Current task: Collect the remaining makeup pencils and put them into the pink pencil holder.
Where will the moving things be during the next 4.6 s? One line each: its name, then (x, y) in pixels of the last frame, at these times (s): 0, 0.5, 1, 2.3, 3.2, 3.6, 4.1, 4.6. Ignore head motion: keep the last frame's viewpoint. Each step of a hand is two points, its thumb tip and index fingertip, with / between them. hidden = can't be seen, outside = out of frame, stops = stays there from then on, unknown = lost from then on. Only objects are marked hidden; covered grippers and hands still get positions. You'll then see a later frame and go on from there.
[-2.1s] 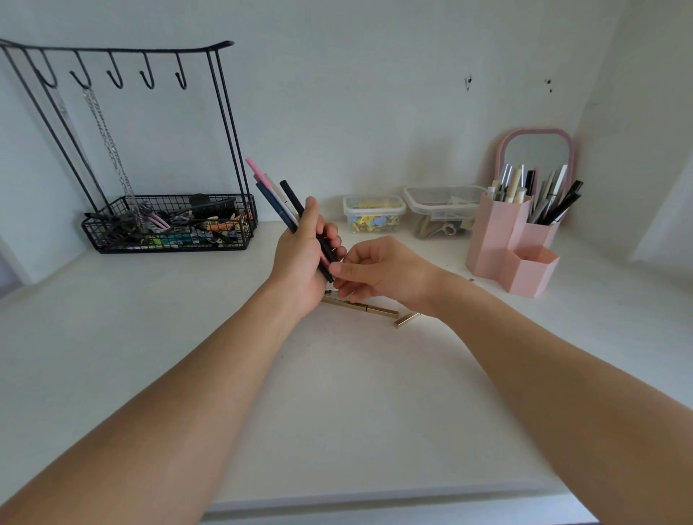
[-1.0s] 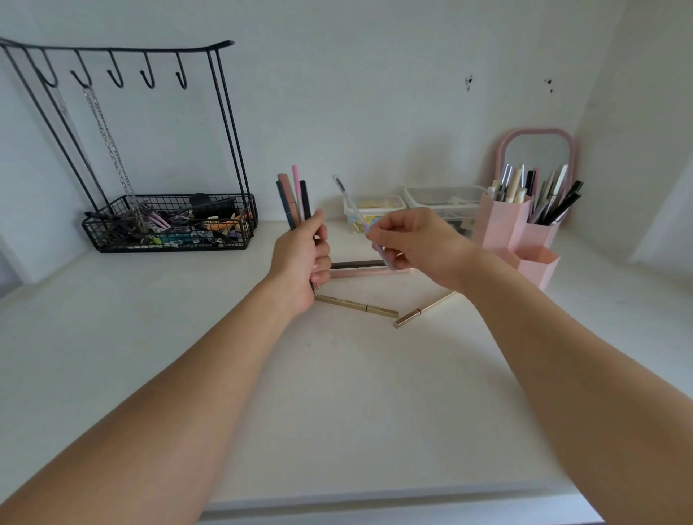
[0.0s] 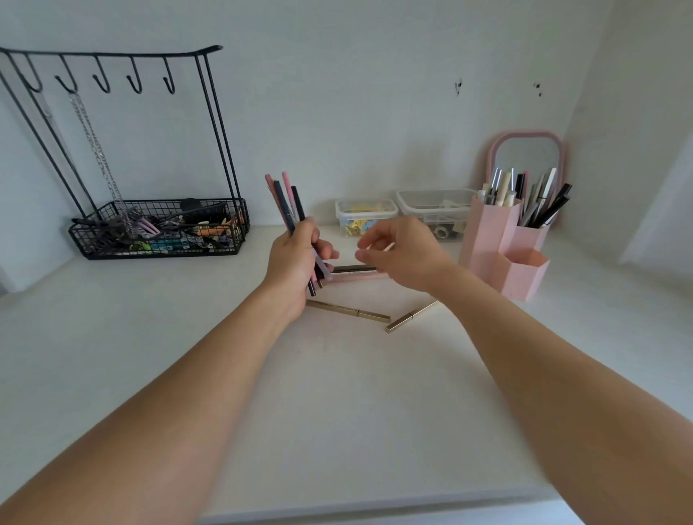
bunch of makeup pencils: (300, 233) (282, 229) (281, 229) (284, 228) (287, 226) (305, 231) (287, 229) (286, 228)
pale pink makeup pencil: (366, 276) (359, 277) (359, 263) (289, 215) hidden hidden hidden hidden
white makeup pencil: hidden hidden (358, 273) (358, 273) (343, 218) (320, 241) (298, 226) (295, 225)
left hand: (312, 225)/(313, 240) (309, 215)/(294, 243) (309, 209)/(300, 241) (308, 209)/(302, 234) (336, 205)/(325, 224) (341, 220)/(331, 243) (311, 210)/(304, 235) (317, 227)/(301, 237)
right hand: (359, 253)/(363, 250) (385, 275)/(380, 273) (386, 270)/(387, 272) (379, 272)/(379, 256) (350, 240)/(351, 246) (327, 264)/(326, 268) (374, 269)/(382, 256) (380, 274)/(380, 270)

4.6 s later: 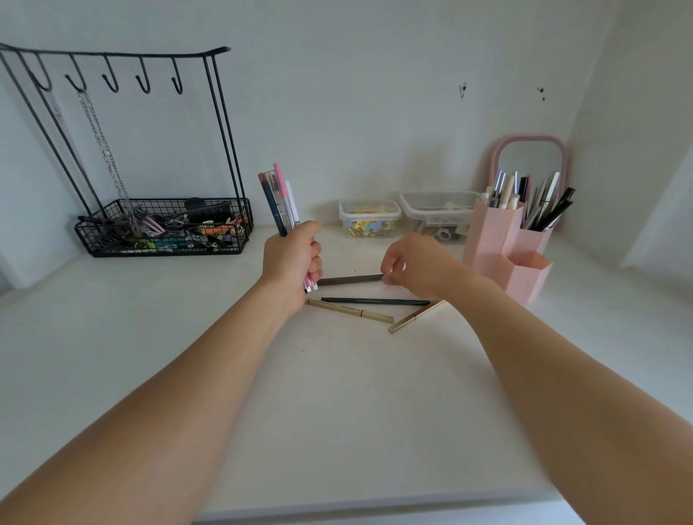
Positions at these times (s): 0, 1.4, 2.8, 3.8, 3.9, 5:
bunch of makeup pencils: (291, 228) (305, 233) (292, 230) (309, 235) (305, 232) (341, 249)
brown makeup pencil: (358, 278) (321, 231) (299, 220) (320, 223) (316, 220) hidden
dark green makeup pencil: (376, 301) (376, 301) (372, 244) (323, 247) hidden hidden
gold makeup pencil: (349, 310) (349, 310) (349, 310) (349, 310) (349, 310) (358, 252)
left hand: (321, 228)/(306, 238) (352, 221)/(339, 243) (328, 207)/(316, 236) (339, 224)/(337, 232) (333, 220)/(332, 228) (386, 246)/(361, 265)
right hand: (384, 275)/(383, 271) (328, 280)/(337, 280) (373, 242)/(370, 247) (349, 293)/(358, 292) (353, 314)/(359, 307) (370, 224)/(366, 212)

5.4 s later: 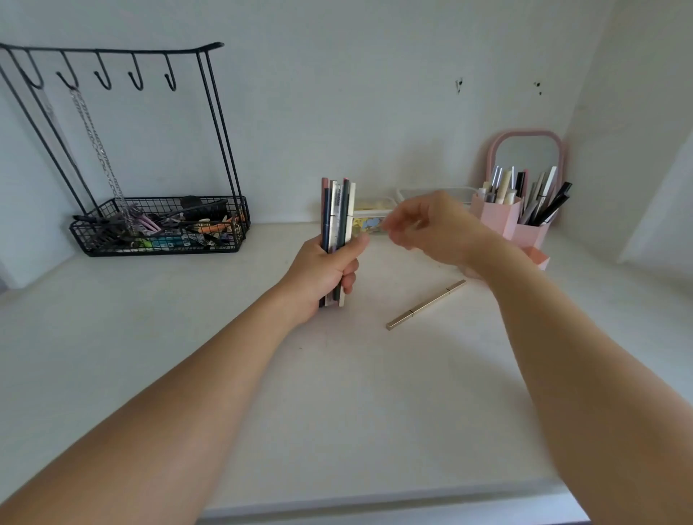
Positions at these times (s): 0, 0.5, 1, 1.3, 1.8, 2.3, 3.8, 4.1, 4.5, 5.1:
bunch of makeup pencils: (335, 242) (319, 240) (318, 241) (330, 239) (345, 251) (320, 241) (410, 202) (467, 197) (428, 207) (417, 220)
rose gold makeup pencil: (427, 304) (427, 304) (390, 258) (365, 239) (356, 250) hidden hidden hidden hidden hidden
pink pencil holder: (506, 238) (506, 238) (506, 238) (506, 238) (506, 238) (506, 238) (506, 238) (506, 238) (390, 257) (379, 257)
left hand: (369, 235)/(353, 252) (358, 227)/(337, 250) (356, 216)/(329, 248) (379, 225)/(348, 254) (381, 249)/(366, 262) (357, 225)/(333, 249) (400, 242)/(394, 226) (405, 259)/(352, 204) (383, 246)/(362, 219) (368, 246)/(353, 218)
right hand: (395, 239)/(386, 231) (412, 314)/(402, 302) (376, 245)/(376, 241) (374, 213)/(369, 209) (355, 230)/(364, 230) (641, 161)/(573, 195) (393, 150)/(396, 199) (472, 139)/(472, 178) (412, 155)/(407, 203) (405, 176)/(403, 213)

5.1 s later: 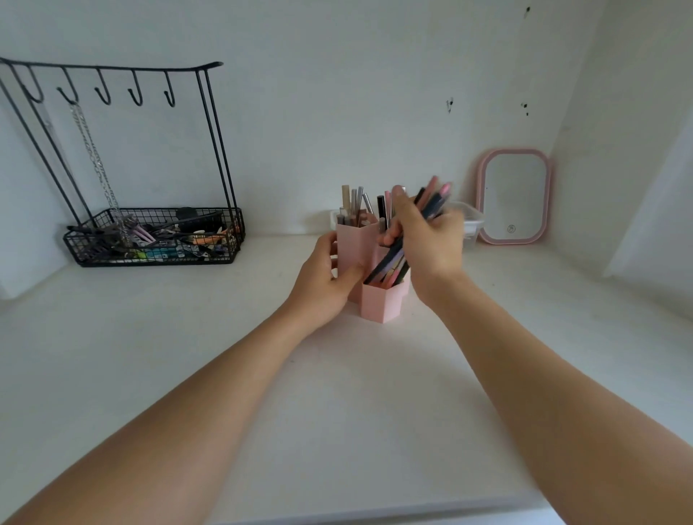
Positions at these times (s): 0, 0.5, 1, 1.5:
bunch of makeup pencils: (409, 235) (398, 256) (385, 255) (339, 245)
pink pencil holder: (371, 272) (368, 271) (354, 266) (310, 257)
left hand: (361, 260)/(347, 232) (351, 266)/(342, 230) (339, 259)/(331, 227) (288, 240)/(287, 249)
right hand: (397, 193)/(395, 229) (386, 220)/(410, 189) (377, 203)/(442, 162) (296, 288)/(326, 255)

